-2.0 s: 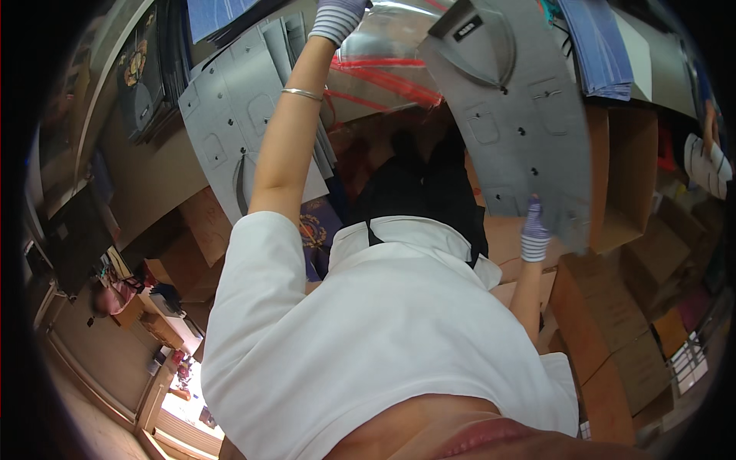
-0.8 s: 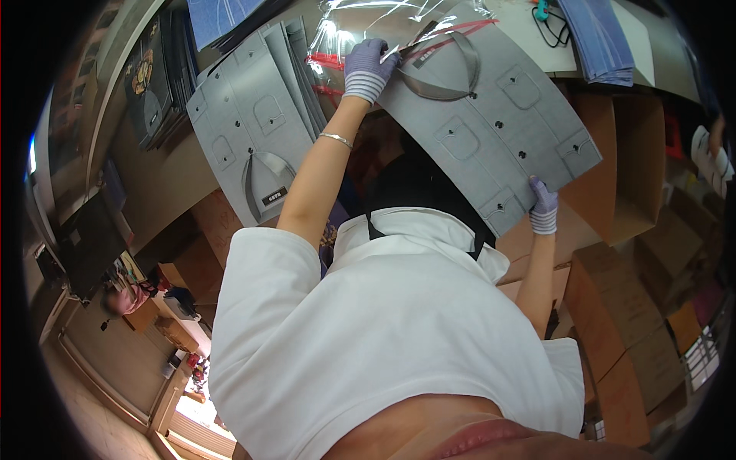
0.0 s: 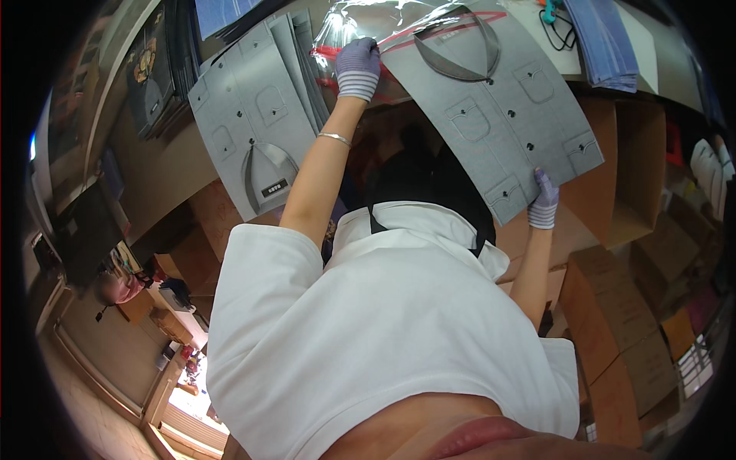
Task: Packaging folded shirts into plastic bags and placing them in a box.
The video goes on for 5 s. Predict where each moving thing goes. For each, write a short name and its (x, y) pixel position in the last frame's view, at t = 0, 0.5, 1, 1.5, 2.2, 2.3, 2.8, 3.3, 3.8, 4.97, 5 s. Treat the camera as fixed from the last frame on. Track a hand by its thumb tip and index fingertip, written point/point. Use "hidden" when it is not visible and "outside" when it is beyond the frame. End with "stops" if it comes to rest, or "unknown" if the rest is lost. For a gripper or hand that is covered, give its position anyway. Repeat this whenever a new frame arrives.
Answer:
grey folded paper shirt: (498, 106) (489, 96) (460, 89) (471, 86) (546, 72) (486, 30) (449, 20) (452, 18) (461, 13) (464, 67) (459, 66)
clear plastic bag with red strip: (408, 17) (430, 17) (441, 14) (466, 64) (527, 60) (485, 29) (449, 14) (455, 17) (469, 16) (463, 65) (459, 64)
blue paper jeans: hidden hidden hidden hidden hidden hidden (592, 34) (644, 77) (510, 118) (482, 47) (476, 47)
left hand: (375, 48)/(373, 47) (396, 49)/(393, 53) (382, 44)/(374, 44) (410, 118)/(408, 116) (459, 171)/(463, 162) (466, 164)/(471, 155) (453, 90)/(453, 75) (462, 59)/(457, 58) (491, 58)/(488, 54) (412, 108)/(416, 109) (405, 105)/(411, 108)
right hand: (539, 171)/(543, 157) (513, 162)/(515, 153) (503, 14)/(505, 13) (531, 120)/(533, 117) (582, 185)/(575, 161) (492, 125)/(474, 113) (625, 64)/(639, 65) (682, 122)/(681, 120) (563, 158)/(557, 157) (500, 114)/(503, 105) (531, 115)/(534, 105)

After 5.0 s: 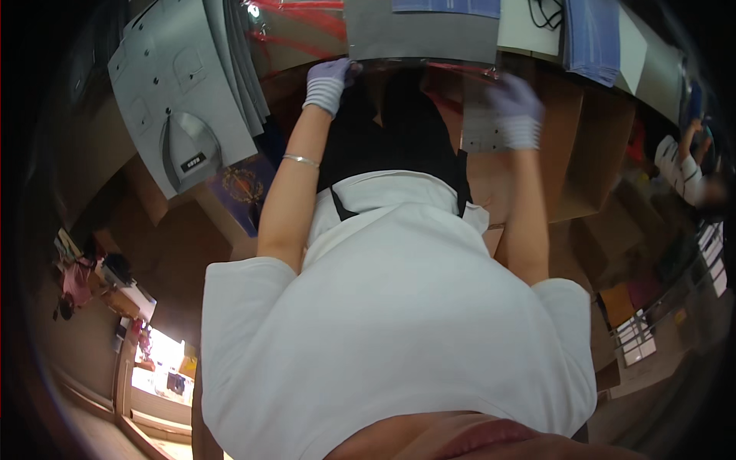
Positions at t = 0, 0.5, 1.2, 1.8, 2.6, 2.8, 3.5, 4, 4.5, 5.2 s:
grey folded paper shirt: (421, 23) (417, 11) (483, 31) (518, 118) hidden hidden hidden hidden hidden hidden
clear plastic bag with red strip: (421, 21) (419, 8) (480, 27) (516, 121) (503, 117) stops
blue paper jeans: (446, 6) outside (488, 1) (517, 127) (509, 130) stops
grey folded paper shirt: (176, 92) (176, 92) (176, 92) (176, 92) (268, 94) (295, 35) (540, 106) (539, 76) (442, 104) (473, 93)
left hand: (348, 58)/(355, 61) (333, 34)/(364, 28) (285, 15)/(316, 1) (344, 15)/(347, 16) (294, 184)/(299, 159) (315, 172)/(319, 159) outside outside outside outside
right hand: (493, 89)/(498, 78) (439, 98)/(430, 84) (569, 12)/outside (487, 115)/(489, 112) (364, 51)/(344, 29) (443, 35)/(436, 17) (531, 197)/(544, 189) (556, 174)/(566, 166) (490, 180)/(496, 170) (509, 172)/(517, 159)

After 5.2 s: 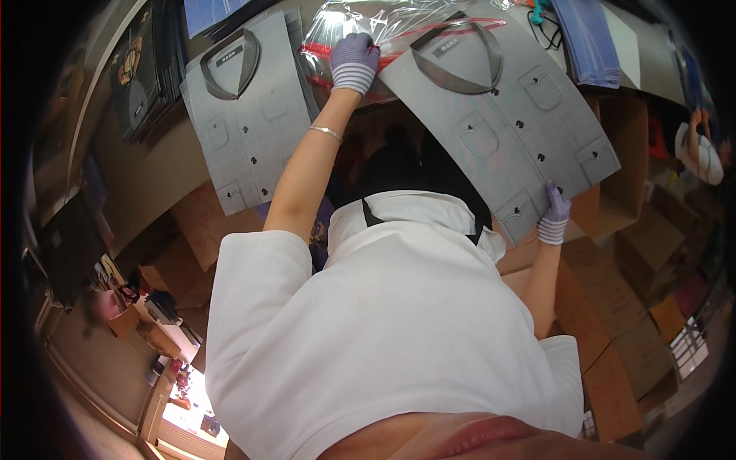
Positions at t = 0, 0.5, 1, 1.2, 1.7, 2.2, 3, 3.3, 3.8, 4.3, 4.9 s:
grey folded paper shirt: (506, 117) (509, 106) (457, 86) (462, 87) (459, 78) (449, 71) (423, 21) (437, 22) (430, 24) (428, 16) (399, 19)
clear plastic bag with red strip: (408, 23) (424, 17) (433, 18) (442, 18) (450, 43) (442, 60) (419, 20) (434, 18) (429, 25) (433, 18) (416, 17)
blue paper jeans: hidden hidden hidden hidden hidden (591, 34) (591, 34) (585, 45) (612, 53) (535, 110) (474, 101)
left hand: (377, 49)/(370, 45) (395, 52)/(393, 46) (388, 37)/(387, 38) (393, 39)/(382, 40) (402, 96)/(399, 99) (427, 172)/(424, 168) (441, 116)/(443, 113) (457, 79)/(451, 72) (442, 66)/(439, 65) (463, 46)/(459, 44) (436, 46)/(433, 44)
right hand: (550, 183)/(554, 172) (535, 174)/(530, 165) (519, 117)/(521, 119) (514, 21)/(515, 20) (522, 78)/(521, 75) (509, 122)/(502, 119) (510, 82)/(507, 73) (607, 66)/(620, 68) (646, 91)/(644, 84) (578, 158)/(573, 150) (522, 144)/(516, 144)

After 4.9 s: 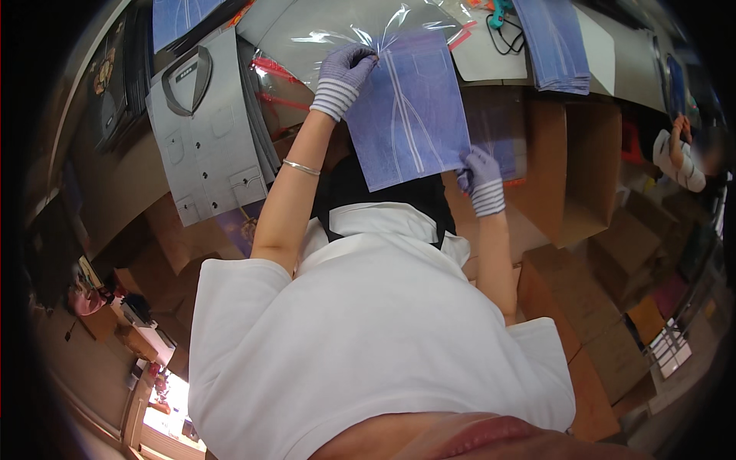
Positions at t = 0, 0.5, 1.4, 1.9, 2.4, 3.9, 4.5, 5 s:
grey folded paper shirt: (333, 32) (369, 59) (387, 68) (373, 80) (372, 88) (364, 66) (425, 76) (530, 135)
clear plastic bag with red strip: (351, 29) (363, 54) (385, 65) (372, 76) (371, 84) (364, 63) (426, 72) (530, 135)
blue paper jeans: (405, 112) (323, 24) (391, 44) (387, 48) (389, 56) (377, 46) (430, 44) hidden
left hand: (373, 56)/(371, 54) (371, 74)/(374, 68) (366, 88)/(370, 83) (330, 126)/(335, 126) (334, 123)/(341, 123) (286, 96)/(315, 80) (268, 94)/(287, 78) (279, 89)/(293, 81)
right hand: (463, 152)/(457, 152) (412, 108)/(406, 104) (410, 115)/(407, 117) (341, 129)/(340, 121) (354, 136)/(357, 128) (412, 96)/(405, 99) outside (537, 169)/(538, 158)

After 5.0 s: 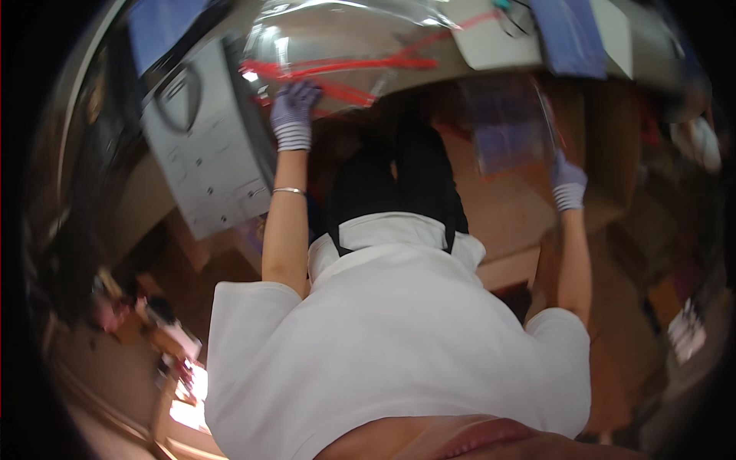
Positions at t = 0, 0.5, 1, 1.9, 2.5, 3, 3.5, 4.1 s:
grey folded paper shirt: (550, 127) (507, 124) (505, 161) stops
clear plastic bag with red strip: (550, 127) (507, 124) (505, 161) stops
grey folded paper shirt: (201, 147) (200, 149) (346, 67) (487, 95) (475, 153) (453, 155) (464, 107) (457, 96)
clear plastic bag with red strip: (345, 34) (345, 34) (345, 34) (331, 19) (352, 17) (343, 25) (343, 26) (363, 31)
left hand: (281, 89)/(295, 80) (242, 113)/(219, 91) unknown
right hand: (557, 163)/(558, 151) (471, 127)/(470, 124) (398, 108)/(403, 71) (509, 178)/(512, 168) (560, 201)/(563, 184) (537, 196)/(541, 180) (519, 169)/(520, 159) (493, 159)/(489, 153)

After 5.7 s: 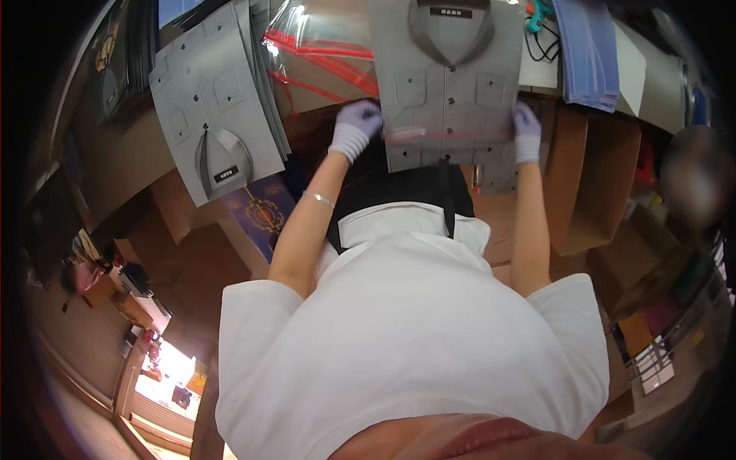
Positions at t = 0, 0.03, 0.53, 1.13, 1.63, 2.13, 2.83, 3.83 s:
grey folded paper shirt: (447, 83) (453, 80) (532, 94) (407, 11) (406, 11) (422, 11) (441, 83) (423, 84)
clear plastic bag with red strip: (447, 63) (453, 69) (530, 94) (403, 9) (406, 11) (427, 13) (430, 68) (423, 84)
blue paper jeans: (588, 52) (588, 52) (584, 54) (581, 57) (631, 90) (488, 139) (426, 44) hidden
left hand: (382, 114)/(382, 112) (384, 131)/(383, 128) (379, 176)/(387, 173) (404, 82)/(404, 75) (413, 60)/(411, 59) (443, 57)/(444, 53) (416, 90)/(418, 85) (347, 121)/(357, 120)
right hand: (516, 112)/(515, 107) (513, 130)/(512, 125) (574, 176)/(578, 157) (598, 89)/(612, 91) (661, 140)/(661, 135) (529, 193)/(527, 184) (482, 145)/(485, 145) (425, 117)/(427, 106)

